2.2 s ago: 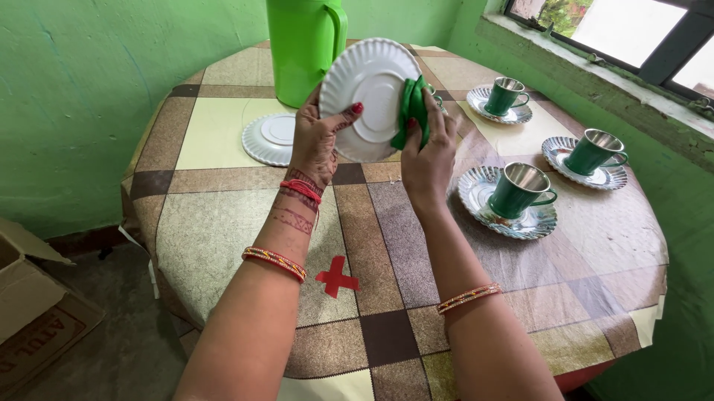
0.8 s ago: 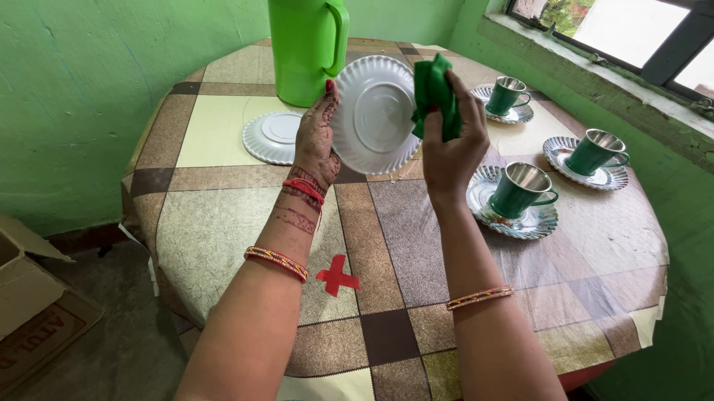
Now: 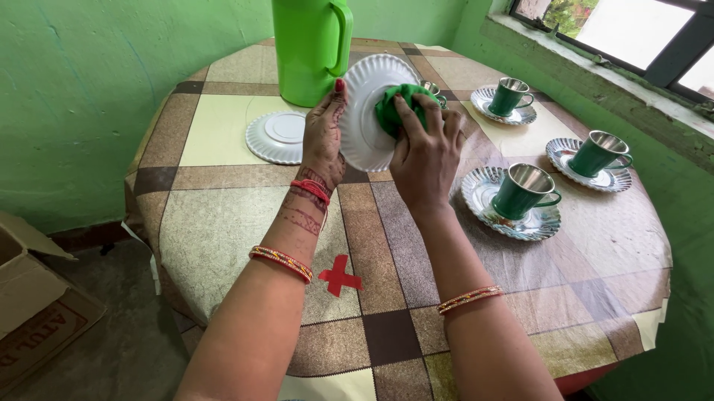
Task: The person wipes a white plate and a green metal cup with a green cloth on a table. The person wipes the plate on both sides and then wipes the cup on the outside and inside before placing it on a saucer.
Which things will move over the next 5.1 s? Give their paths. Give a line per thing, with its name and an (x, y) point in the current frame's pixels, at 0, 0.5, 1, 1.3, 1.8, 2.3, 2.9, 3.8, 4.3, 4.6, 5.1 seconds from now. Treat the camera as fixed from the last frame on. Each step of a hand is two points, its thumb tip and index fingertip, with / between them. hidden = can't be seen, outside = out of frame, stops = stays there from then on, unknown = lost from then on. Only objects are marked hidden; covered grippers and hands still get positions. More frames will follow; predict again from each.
white fluted plate with patterned front: (380, 113) (361, 102) (378, 113) (362, 103) (366, 114) (375, 128) (389, 136) (387, 125) (397, 133) (393, 128) (401, 128)
green cloth: (403, 109) (373, 125) (407, 111) (387, 129) (388, 126) (392, 97) (418, 97) (382, 112) (420, 90) (410, 95) (443, 93)
left hand: (339, 88)/(352, 82) (312, 85)/(326, 79) (340, 92)/(350, 84) (315, 85)/(330, 81) (327, 89)/(342, 94) (351, 96)/(364, 94) (363, 104)/(375, 103) (341, 86)/(371, 92) (363, 95)/(387, 113) (363, 92)/(386, 105) (378, 114)/(385, 106)
right hand: (407, 136)/(398, 103) (376, 149)/(369, 126) (408, 139)/(403, 108) (397, 147)/(393, 125) (391, 133)/(388, 117) (380, 132)/(403, 85) (410, 122)/(431, 84) (372, 140)/(369, 91) (414, 112)/(419, 77) (400, 117)/(402, 80) (442, 112)/(449, 78)

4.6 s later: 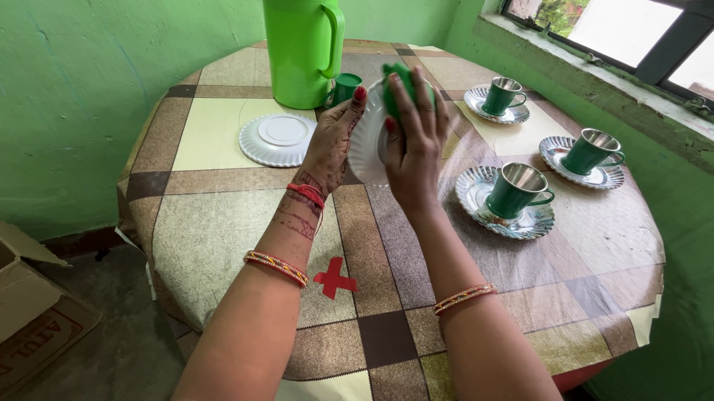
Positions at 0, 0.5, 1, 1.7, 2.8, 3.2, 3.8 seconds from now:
white fluted plate with patterned front: (387, 129) (395, 129) (392, 135) (394, 132) (387, 128) (381, 122) (365, 101)
green cloth: (404, 96) (437, 94) (409, 94) (433, 95) (434, 108) (386, 94) (393, 143)
left hand: (357, 94)/(380, 106) (372, 115)/(379, 107) (376, 121)/(377, 95) (373, 127)/(377, 96) (383, 132)/(380, 106) (377, 131)/(379, 105) (358, 114)/(352, 96)
right hand: (394, 118)/(395, 81) (436, 112)/(443, 79) (411, 112)/(395, 95) (436, 110)/(435, 82) (439, 112)/(448, 86) (389, 117)/(373, 86) (404, 126)/(409, 106)

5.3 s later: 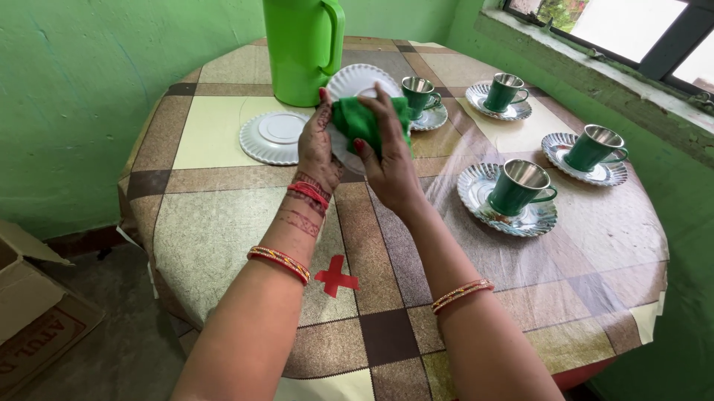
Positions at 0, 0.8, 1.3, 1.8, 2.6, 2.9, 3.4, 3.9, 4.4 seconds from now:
white fluted plate with patterned front: (364, 117) (378, 117) (383, 122) (397, 142) (397, 142) (398, 158) (402, 161) (410, 149) (409, 153)
green cloth: (367, 124) (381, 109) (378, 110) (417, 97) (411, 95) (418, 110) (442, 133) (446, 163) (445, 126)
left hand: (318, 93)/(348, 92) (322, 93)/(355, 88) (321, 91)/(355, 87) (371, 103)/(404, 121) (393, 119)/(407, 123) (403, 123)/(410, 142) (415, 139)/(420, 140) (403, 114)/(409, 133) (410, 174)/(417, 146)
right hand: (360, 139)/(361, 102) (371, 128)/(365, 96) (361, 132)/(363, 97) (423, 111)/(427, 81) (400, 106)/(406, 73) (418, 101)/(416, 95) (465, 100)/(443, 134) (483, 129)/(457, 123) (474, 100)/(448, 123)

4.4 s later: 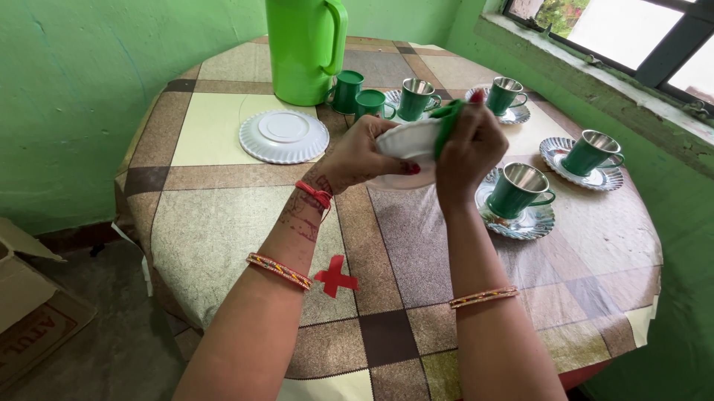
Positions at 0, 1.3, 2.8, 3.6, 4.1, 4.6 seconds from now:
white fluted plate with patterned front: (412, 151) (411, 159) (402, 129) (419, 145) (387, 131) (379, 139)
green cloth: (448, 125) (431, 127) (409, 126) (432, 143) (384, 126) (387, 128)
left hand: (413, 173)/(420, 145) (423, 165)/(430, 143) (369, 101)/(388, 100) (413, 132)/(422, 124) (352, 102)/(364, 104) (345, 97)/(375, 97)
right hand: (479, 100)/(452, 122) (468, 102)/(450, 126) (425, 118)/(436, 103) (448, 117)/(464, 95) (369, 143)/(383, 98) (386, 131)/(399, 101)

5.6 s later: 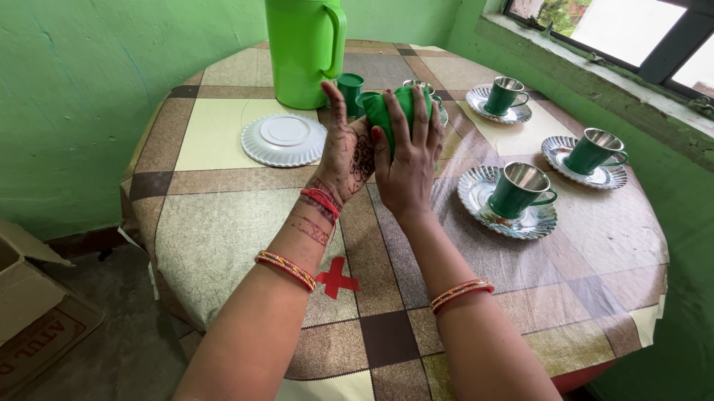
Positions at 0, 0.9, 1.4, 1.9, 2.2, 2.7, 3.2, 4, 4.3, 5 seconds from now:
white fluted plate with patterned front: (395, 125) (400, 121) (373, 129) (386, 140) (388, 141) (394, 137) (403, 138) (403, 135) (394, 131) (397, 127)
green cloth: (394, 110) (424, 168) (369, 126) (447, 116) (376, 121) (388, 122) (398, 120) (406, 119) (380, 117) (382, 114)
left hand: (315, 94)/(397, 100) (365, 114)/(368, 89) (320, 92)/(368, 116) (358, 107)/(389, 114) (341, 110)/(366, 110) (347, 106)/(362, 104) (359, 107)/(370, 100) (362, 105)/(382, 103) (343, 100)/(363, 93) (349, 99)/(372, 93)
right hand: (380, 131)/(391, 95) (441, 123)/(425, 130) (375, 124)/(374, 110) (446, 94)/(465, 78) (358, 139)/(359, 106) (370, 140)/(370, 106) (378, 136)/(383, 102) (387, 132)/(394, 97) (364, 143)/(363, 101) (366, 139)/(367, 98)

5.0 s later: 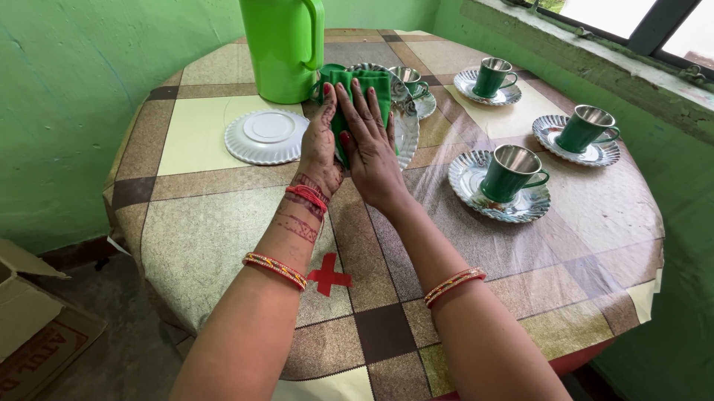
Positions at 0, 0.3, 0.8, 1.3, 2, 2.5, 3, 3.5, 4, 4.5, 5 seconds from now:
white fluted plate with patterned front: (377, 119) (386, 127) (383, 127) (372, 118) (372, 117) (376, 114) (377, 117) (378, 129) (381, 137) (367, 114) (383, 122)
green cloth: (359, 107) (389, 106) (378, 108) (358, 108) (358, 111) (355, 107) (363, 104) (374, 115) (389, 116) (372, 142) (359, 137)
left hand: (325, 93)/(350, 86) (347, 99)/(357, 95) (340, 99)/(355, 93) (315, 89)/(335, 81) (317, 89)/(338, 80) (317, 87)/(341, 79) (322, 90)/(347, 87) (331, 93)/(352, 83) (370, 99)/(384, 93) (333, 89)/(347, 80) (347, 90)/(366, 84)
right hand: (345, 134)/(342, 91) (370, 122)/(378, 83) (361, 126)/(365, 84) (343, 134)/(343, 89) (343, 135)/(347, 85) (347, 129)/(347, 96) (342, 131)/(354, 101) (369, 122)/(374, 102) (390, 112)/(403, 103) (375, 129)/(390, 121) (360, 127)/(369, 117)

